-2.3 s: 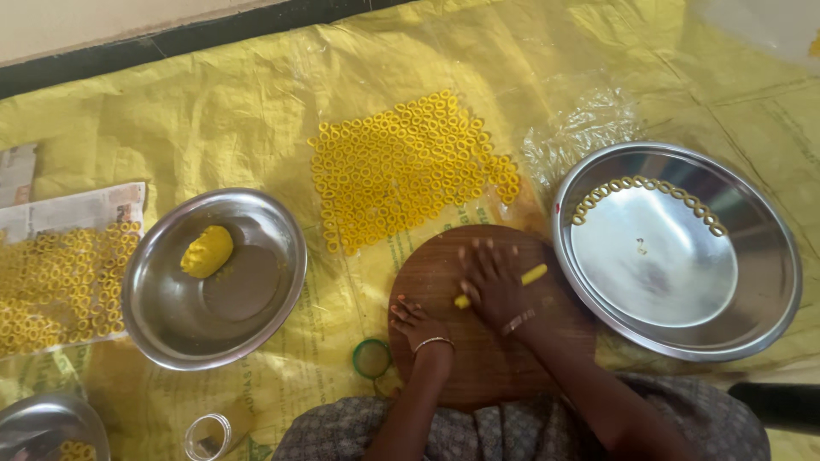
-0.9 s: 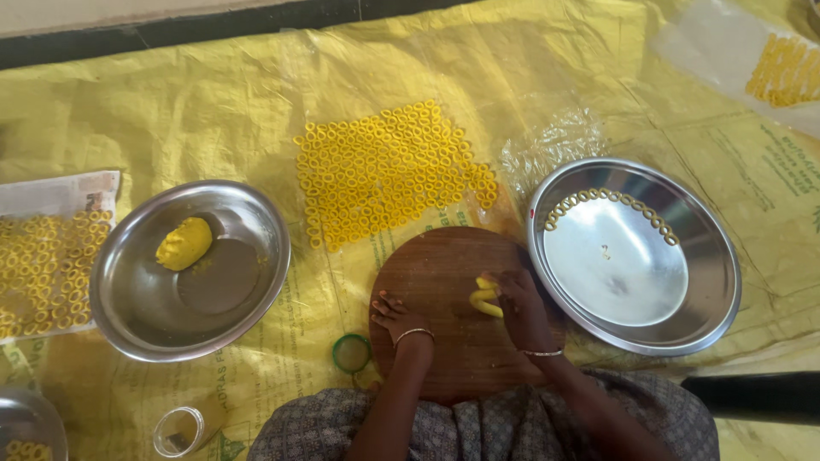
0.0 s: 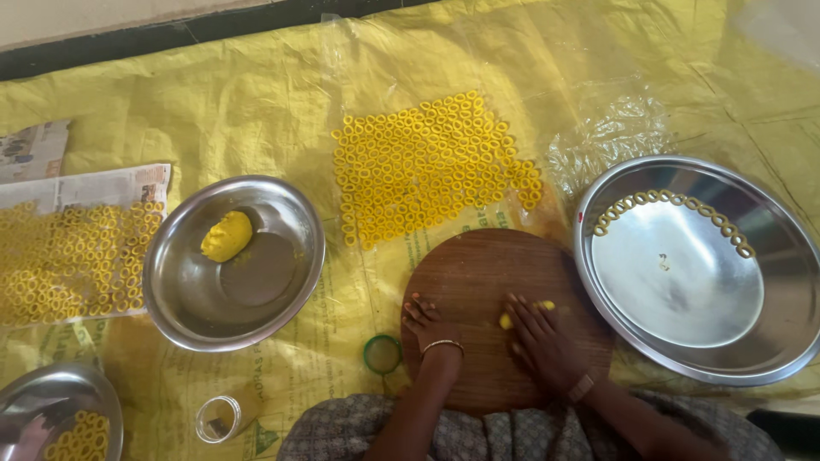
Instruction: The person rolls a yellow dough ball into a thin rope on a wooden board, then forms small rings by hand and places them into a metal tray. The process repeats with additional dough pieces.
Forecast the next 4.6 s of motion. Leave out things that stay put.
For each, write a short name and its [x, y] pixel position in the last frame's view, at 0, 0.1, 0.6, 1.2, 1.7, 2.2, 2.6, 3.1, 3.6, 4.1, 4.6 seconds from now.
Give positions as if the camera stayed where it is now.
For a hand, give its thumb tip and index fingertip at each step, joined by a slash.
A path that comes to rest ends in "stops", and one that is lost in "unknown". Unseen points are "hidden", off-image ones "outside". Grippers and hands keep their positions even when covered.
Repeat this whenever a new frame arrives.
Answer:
small piece of yellow dough: [527, 314] [532, 323] [508, 267] [519, 296] [508, 290] [513, 307] [502, 293] [505, 324] [501, 302] [510, 331] [504, 307]
right hand: [513, 344]/[512, 306] [522, 362]/[520, 321] [472, 242]/[480, 210] [495, 308]/[492, 275] [481, 290]/[486, 258] [490, 327]/[488, 293] [467, 295]/[465, 262] [499, 346]/[501, 307] [490, 304]/[495, 269] [512, 349]/[521, 308] [503, 303]/[507, 265]

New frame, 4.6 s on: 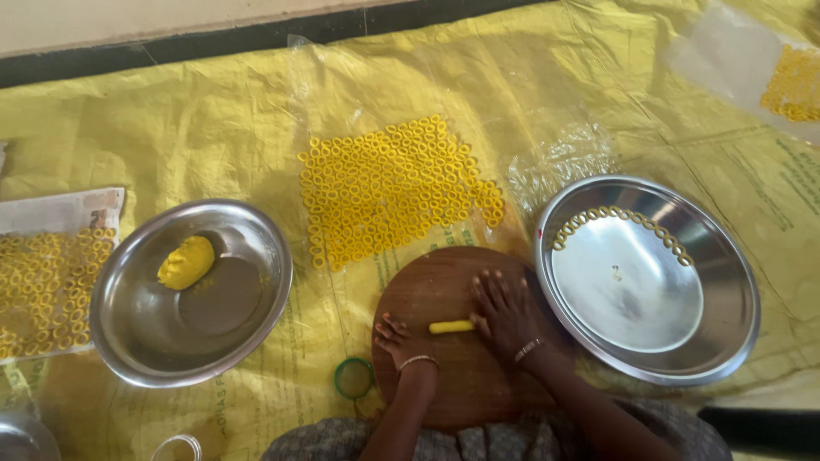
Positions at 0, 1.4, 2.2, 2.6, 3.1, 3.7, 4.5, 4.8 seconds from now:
small piece of yellow dough: [473, 324] [497, 313] [486, 291] [505, 351] [477, 292] [504, 350] [502, 349] [477, 327]
left hand: [421, 343]/[396, 317] [419, 372]/[402, 331] [417, 364]/[399, 324] [420, 352]/[398, 322] [424, 357]/[400, 324] [435, 359]/[423, 330] [428, 342]/[403, 320] [425, 354]/[400, 323]
right hand: [473, 320]/[475, 283] [480, 322]/[483, 288] [445, 268]/[458, 238] [481, 390]/[483, 348] [415, 279]/[415, 247] [448, 393]/[437, 355] [447, 381]/[444, 367] [492, 317]/[492, 304]

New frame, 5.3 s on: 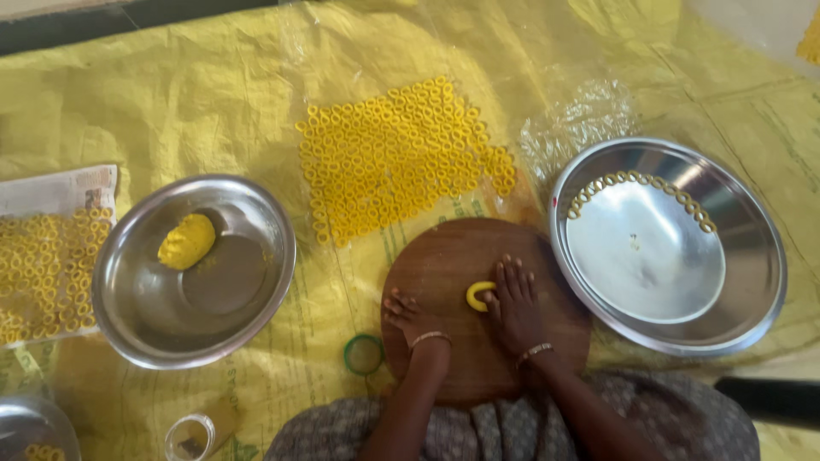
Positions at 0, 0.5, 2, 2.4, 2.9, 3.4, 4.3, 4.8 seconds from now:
small piece of yellow dough: [482, 293] [487, 300] [491, 311] [508, 303] [525, 299] [522, 298] [516, 296] [504, 321]
left hand: [431, 319]/[406, 294] [424, 329]/[406, 298] [453, 323]/[410, 299] [428, 330]/[407, 301] [427, 337]/[407, 298] [432, 336]/[412, 306] [429, 314]/[403, 292] [434, 332]/[411, 301]
right hand: [487, 295]/[500, 262] [482, 293]/[480, 258] [458, 336]/[452, 300] [486, 325]/[489, 303] [515, 306]/[514, 286] [505, 313]/[501, 279] [476, 288]/[483, 253] [471, 348]/[472, 308]

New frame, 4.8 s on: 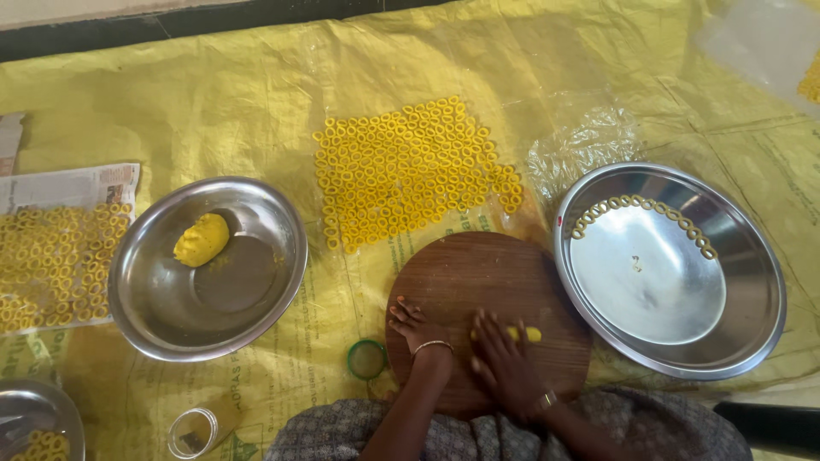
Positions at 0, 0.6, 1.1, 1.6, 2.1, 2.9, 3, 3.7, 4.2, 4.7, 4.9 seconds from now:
small piece of yellow dough: [507, 334] [488, 284] [497, 322] [512, 322] [527, 322] [506, 308] [511, 327] [496, 285] [494, 305] [486, 319] [490, 340]
right hand: [474, 360]/[476, 320] [444, 254]/[451, 223] [476, 336]/[473, 312] [499, 288]/[500, 256] [504, 353]/[508, 312] [470, 319]/[482, 281] [482, 359]/[488, 320] [460, 263]/[478, 231] [462, 317]/[458, 284] [454, 342]/[464, 302] [487, 379]/[487, 337]

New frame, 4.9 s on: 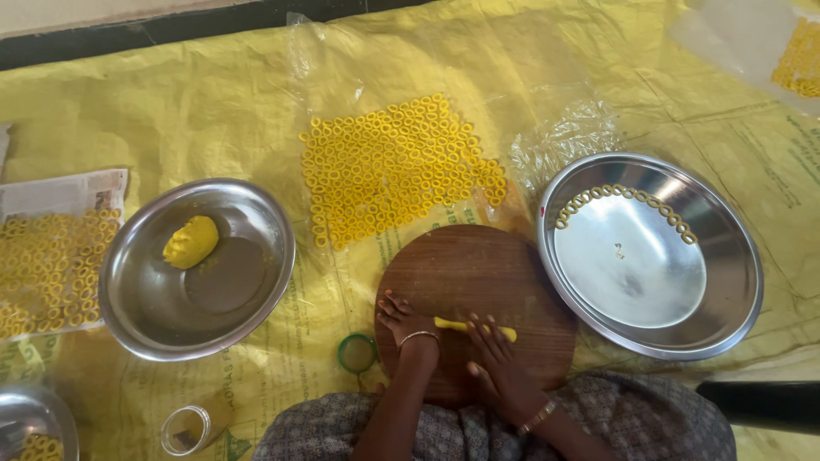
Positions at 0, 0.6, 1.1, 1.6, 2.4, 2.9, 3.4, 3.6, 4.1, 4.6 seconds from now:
small piece of yellow dough: [475, 328] [470, 275] [483, 328] [472, 274] [477, 276] [491, 330] [473, 269] [474, 289] [485, 311] [472, 289]
left hand: [433, 329]/[408, 305] [414, 343]/[401, 307] [419, 333]/[403, 305] [412, 343]/[403, 305] [422, 333]/[403, 307] [424, 331]/[404, 301] stops
right hand: [473, 366]/[473, 325] [464, 256]/[477, 223] [493, 365]/[495, 325] [472, 258]/[486, 228] [483, 259]/[487, 227] [515, 357]/[511, 322] [458, 248]/[465, 217] [465, 288]/[465, 256] [454, 339]/[456, 301] [441, 293]/[443, 260]

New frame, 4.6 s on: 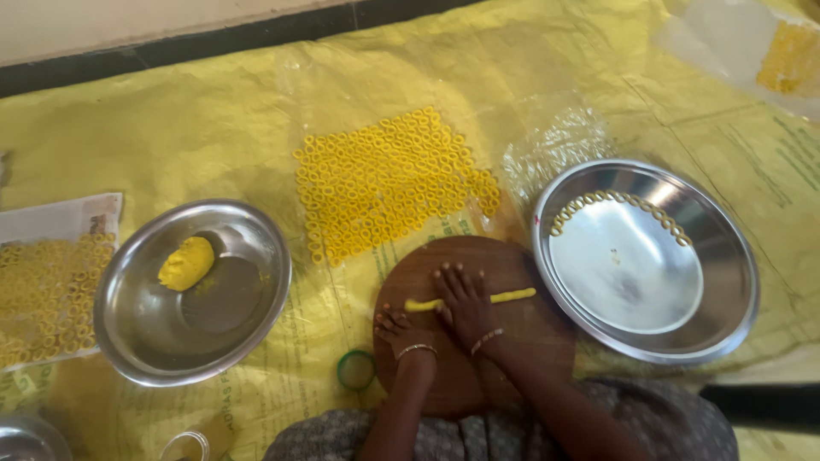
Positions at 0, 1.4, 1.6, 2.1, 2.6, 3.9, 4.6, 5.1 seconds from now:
small piece of yellow dough: [470, 301] hidden [466, 289] [516, 337] [479, 287] [479, 337] [482, 309] [491, 327]
left hand: [420, 339]/[400, 316] [420, 345]/[400, 313] [417, 353]/[400, 318] [419, 349]/[403, 316] [423, 350]/[403, 317] [437, 336]/[411, 314] [423, 347]/[403, 312] [433, 350]/[421, 323]
right hand: [439, 306]/[440, 273] [465, 304]/[462, 271] [447, 259]/[450, 227] [510, 377]/[497, 338] [433, 275]/[433, 244] [494, 361]/[490, 323] [484, 317]/[491, 278] [525, 333]/[519, 310]

